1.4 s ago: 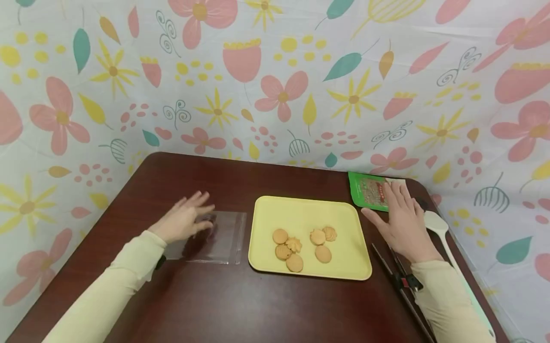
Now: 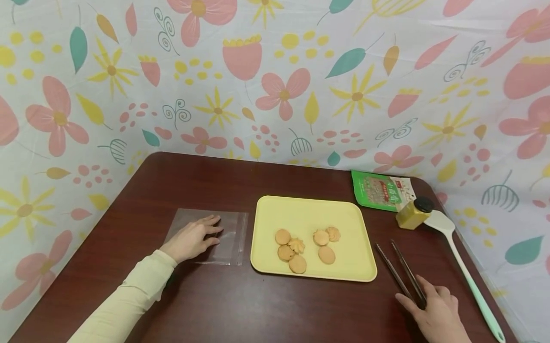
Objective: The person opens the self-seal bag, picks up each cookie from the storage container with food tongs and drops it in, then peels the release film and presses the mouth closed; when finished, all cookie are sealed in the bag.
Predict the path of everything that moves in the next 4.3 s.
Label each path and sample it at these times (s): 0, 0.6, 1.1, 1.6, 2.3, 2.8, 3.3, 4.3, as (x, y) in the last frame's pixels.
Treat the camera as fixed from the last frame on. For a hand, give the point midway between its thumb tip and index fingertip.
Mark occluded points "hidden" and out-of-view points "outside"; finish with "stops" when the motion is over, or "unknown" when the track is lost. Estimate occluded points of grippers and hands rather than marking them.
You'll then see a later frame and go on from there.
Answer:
clear self-seal plastic bag: (207, 236) (208, 234) (212, 231) (215, 228) (216, 227) (218, 219) stops
metal food tongs: (406, 279) (407, 278) (406, 277) (403, 262) (383, 249) (354, 244) (339, 248) (319, 253)
left hand: (230, 235) (231, 236) (233, 231) (231, 227) (230, 226) (229, 220) stops
right hand: (417, 285) (421, 290) (424, 289) (421, 276) (403, 263) (371, 256) (359, 259) (339, 262)

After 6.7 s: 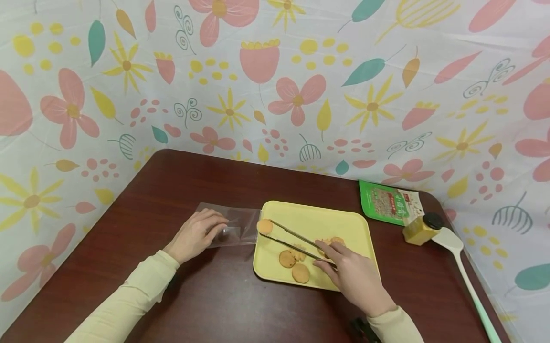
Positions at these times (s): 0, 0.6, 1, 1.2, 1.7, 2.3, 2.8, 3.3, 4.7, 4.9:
metal food tongs: (301, 246) (269, 239) (257, 236) (254, 235) (249, 233) (249, 233) (247, 234) (249, 234) (308, 243) (329, 247)
round golden cookie: (265, 227) (234, 230) hidden hidden hidden hidden hidden hidden (223, 233) (223, 233)
right hand: (323, 253) (292, 246) (280, 241) (277, 240) (271, 237) (270, 236) (269, 237) (269, 237) (327, 251) (347, 257)

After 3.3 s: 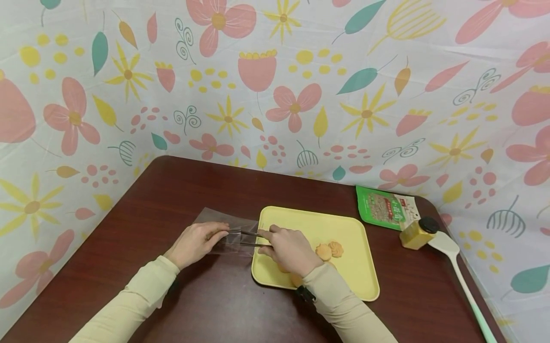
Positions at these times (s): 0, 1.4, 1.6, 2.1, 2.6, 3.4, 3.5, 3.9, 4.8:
metal food tongs: (247, 239) (306, 248) (326, 251) (341, 267) (337, 270) (334, 270) (333, 270) (334, 267) (317, 255)
flower-shaped swirl cookie: (296, 258) (296, 258) (296, 258) (296, 258) (296, 258) (295, 255) (295, 255) (295, 251) (276, 238)
right hand: (266, 242) (324, 256) (344, 262) (358, 276) (358, 281) (355, 282) (355, 281) (355, 277) (339, 263)

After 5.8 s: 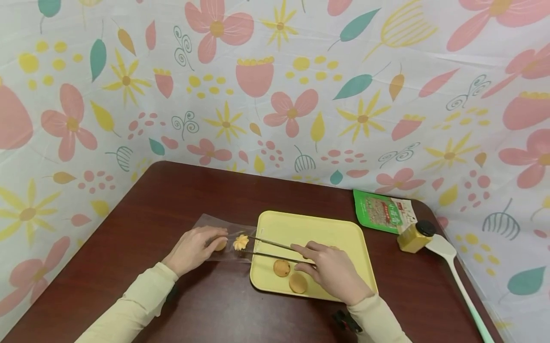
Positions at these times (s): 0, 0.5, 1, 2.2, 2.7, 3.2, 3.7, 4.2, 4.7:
metal food tongs: (280, 252) (271, 248) (264, 246) (253, 244) (248, 244) (247, 244) (254, 245) (272, 248) (298, 254)
flower-shaped swirl cookie: (241, 242) (233, 240) (228, 239) hidden hidden hidden hidden hidden hidden
right hand: (302, 258) (291, 254) (284, 251) (272, 249) (267, 248) (266, 248) (274, 250) (291, 255) (318, 262)

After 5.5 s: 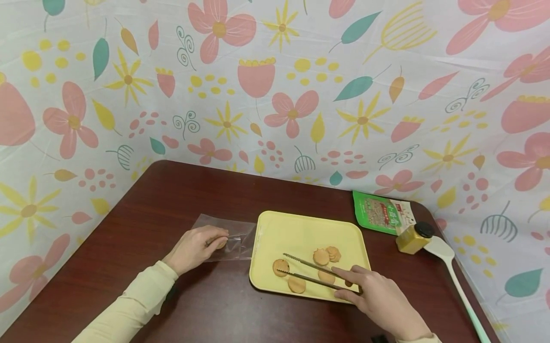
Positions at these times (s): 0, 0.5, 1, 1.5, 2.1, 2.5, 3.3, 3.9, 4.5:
metal food tongs: (320, 273) (319, 277) (318, 275) (318, 275) (317, 272) (315, 267) (294, 256) (276, 254) (268, 249)
round golden cookie: (281, 268) (281, 268) (281, 266) (280, 265) (280, 263) (278, 256) (257, 245) (241, 243) (232, 241)
right hand: (340, 283) (339, 287) (337, 284) (337, 285) (338, 284) (336, 277) (315, 265) (297, 260) (286, 257)

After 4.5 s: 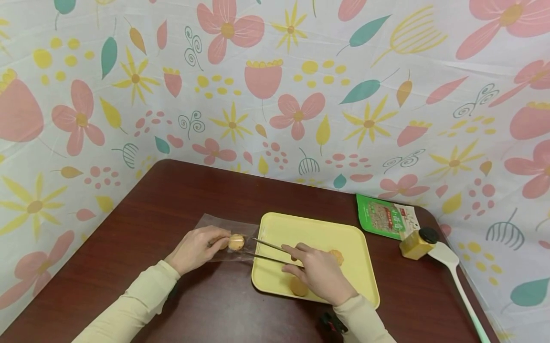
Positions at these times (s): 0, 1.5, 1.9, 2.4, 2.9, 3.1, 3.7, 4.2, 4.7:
metal food tongs: (271, 252) (283, 254) (317, 255) (351, 266) (360, 272) (361, 272) (366, 272) (367, 277) (364, 278)
right hand: (289, 259) (304, 264) (335, 265) (370, 278) (379, 284) (381, 285) (386, 285) (389, 289) (385, 290)

